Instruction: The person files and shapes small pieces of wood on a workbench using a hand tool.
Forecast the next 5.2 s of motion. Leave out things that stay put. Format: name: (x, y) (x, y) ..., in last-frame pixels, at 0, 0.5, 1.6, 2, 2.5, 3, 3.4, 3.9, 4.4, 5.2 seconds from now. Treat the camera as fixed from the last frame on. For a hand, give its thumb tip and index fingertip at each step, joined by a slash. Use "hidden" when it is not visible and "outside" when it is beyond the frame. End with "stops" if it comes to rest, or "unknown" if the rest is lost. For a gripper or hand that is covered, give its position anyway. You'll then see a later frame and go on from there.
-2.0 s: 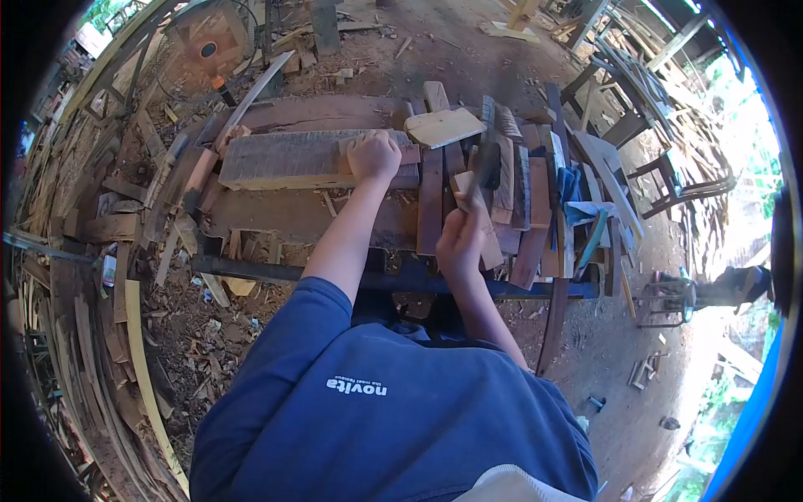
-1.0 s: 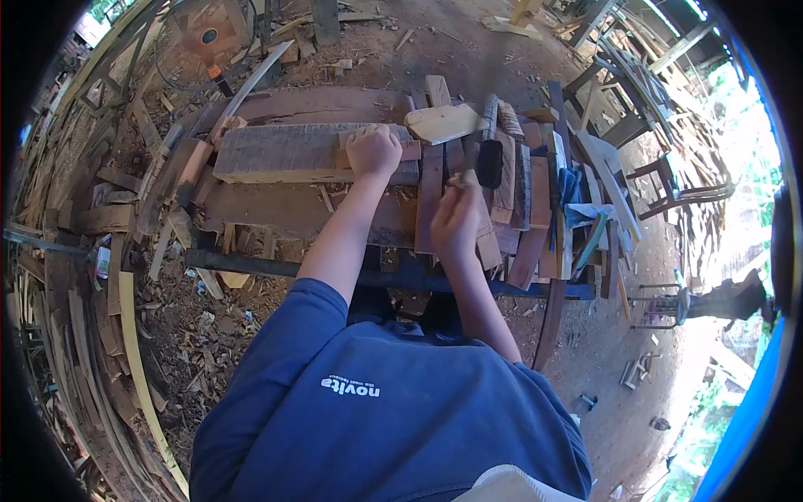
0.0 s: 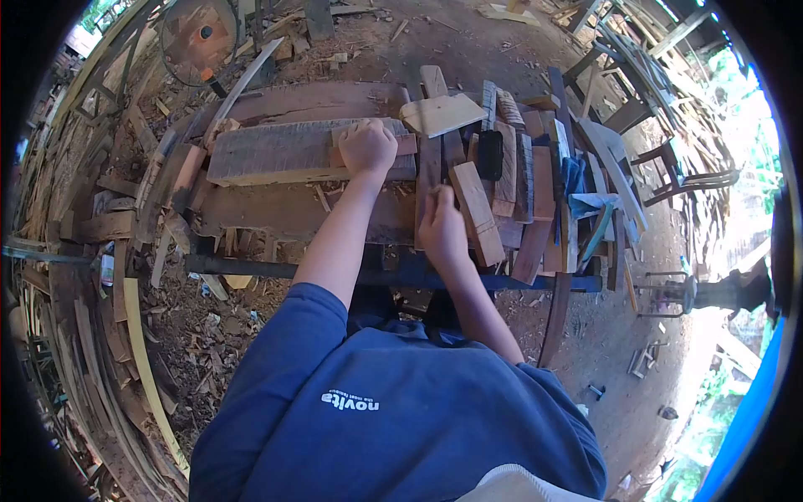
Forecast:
long dark metal hand file: (443, 144) (412, 158) (406, 152) (411, 152) (404, 152) (405, 152) (406, 152) (410, 169) (416, 185) (413, 168)
right hand: (429, 200)/(436, 195) (418, 217)/(423, 212) (413, 209)/(417, 205) (412, 210)/(418, 204) (409, 212)/(416, 205) (409, 214)/(415, 207) (411, 217)/(417, 206) (418, 232)/(424, 223) (430, 257)/(437, 253) (425, 230)/(432, 228)

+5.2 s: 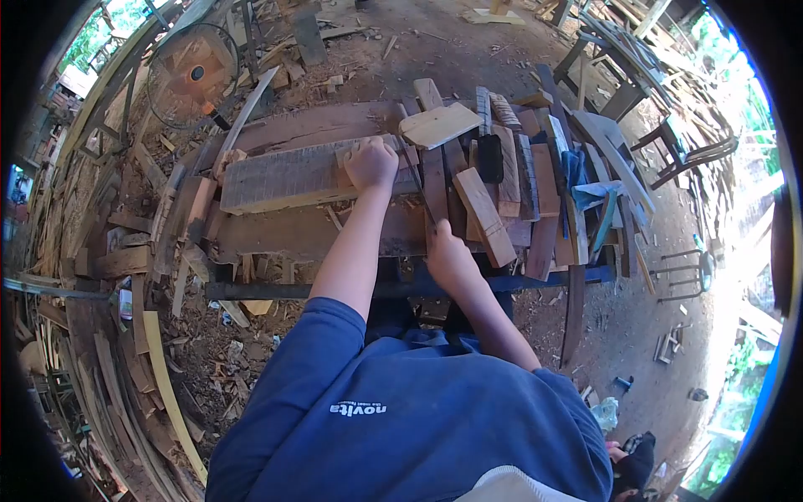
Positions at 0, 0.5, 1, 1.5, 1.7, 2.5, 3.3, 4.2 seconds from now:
long dark metal hand file: (417, 179) (411, 160) (417, 184) (405, 159) (415, 182) (408, 162) (412, 176) (421, 185)
right hand: (435, 238)/(442, 235) (429, 215)/(432, 206) (435, 245)/(440, 236) (423, 217)/(427, 200) (438, 239)/(440, 226) (429, 217)/(434, 214) (432, 232)/(435, 227) (444, 242)/(447, 238)

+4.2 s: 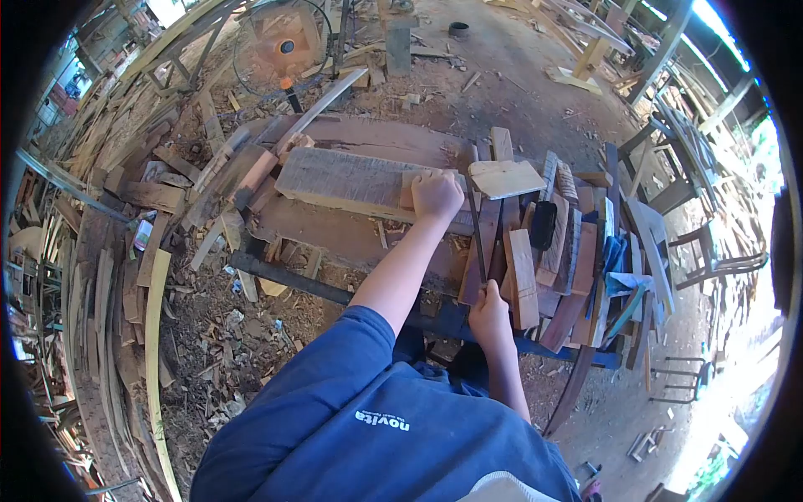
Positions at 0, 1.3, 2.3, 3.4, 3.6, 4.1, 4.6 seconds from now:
long dark metal hand file: (477, 232) (469, 229) (473, 206) (476, 222) (471, 189) (486, 228) (473, 228)
right hand: (481, 292)/(485, 289) (464, 289)/(468, 286) (474, 256)/(479, 250) (480, 272)/(482, 269) (476, 234)/(480, 232) (495, 286)/(497, 281) (471, 285)/(474, 284)

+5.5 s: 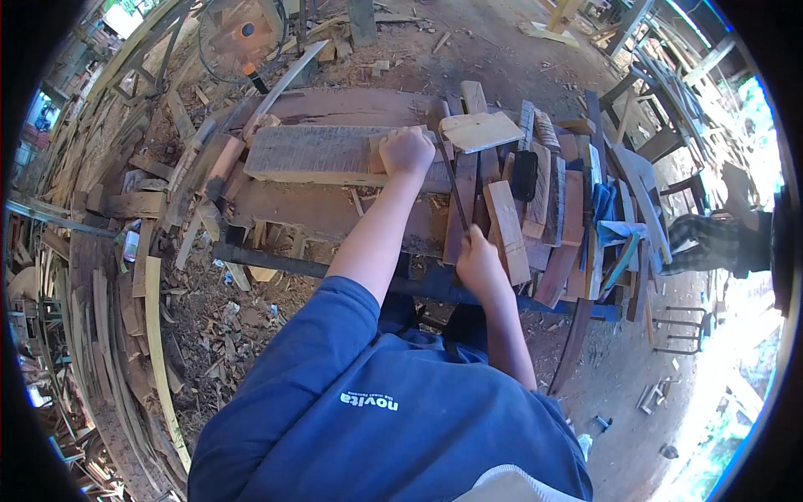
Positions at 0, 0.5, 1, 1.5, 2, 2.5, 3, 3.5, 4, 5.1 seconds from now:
long dark metal hand file: (453, 183) (443, 148) (452, 186) (449, 175) (441, 145) (458, 186) (456, 184) (441, 140) (456, 198) (448, 154)
right hand: (465, 242)/(468, 239) (450, 191)/(454, 186) (461, 245)/(464, 244) (455, 230)/(458, 227) (452, 185)/(456, 181) (471, 244)/(474, 241) (468, 242)/(470, 232) (455, 189)/(458, 187) (465, 257)/(468, 248) (457, 203)/(460, 197)

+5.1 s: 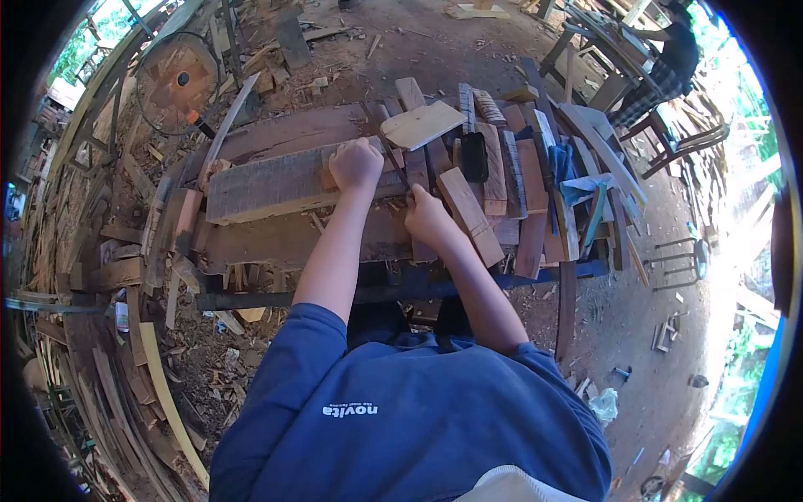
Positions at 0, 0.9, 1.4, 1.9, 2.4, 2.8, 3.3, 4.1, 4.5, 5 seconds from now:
long dark metal hand file: (391, 157) (409, 192) (401, 175) (394, 159) (409, 191) (409, 196) (394, 160) (406, 183) (398, 166) (407, 183)
right hand: (411, 202)/(413, 195) (433, 249)/(435, 248) (417, 219)/(420, 217) (414, 204)/(415, 201) (428, 243)/(430, 239) (425, 246)/(428, 243) (413, 204)/(419, 203) (424, 233)/(428, 230) (417, 209)/(422, 208) (430, 238)/(431, 233)

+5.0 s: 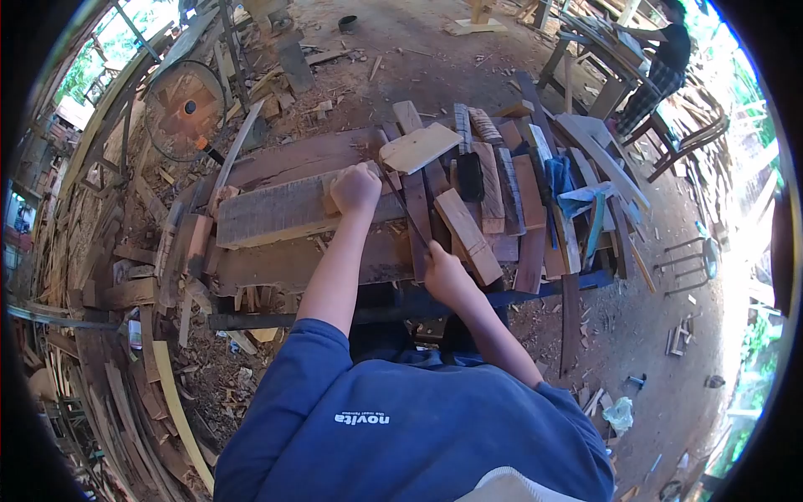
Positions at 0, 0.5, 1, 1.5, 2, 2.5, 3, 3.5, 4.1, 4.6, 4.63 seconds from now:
long dark metal hand file: (404, 207) (403, 208) (389, 179) (384, 171) (402, 207) (404, 216) (394, 194) (383, 170) (400, 209) (380, 168) (381, 171)
right hand: (427, 259)/(429, 254) (424, 261)/(428, 259) (407, 220)/(410, 217) (406, 223)/(407, 213) (422, 255)/(425, 249) (425, 269)/(427, 263) (412, 243)/(414, 233) (406, 217)/(406, 206) (419, 256)/(422, 255) (402, 213)/(404, 209) (403, 217)/(406, 212)

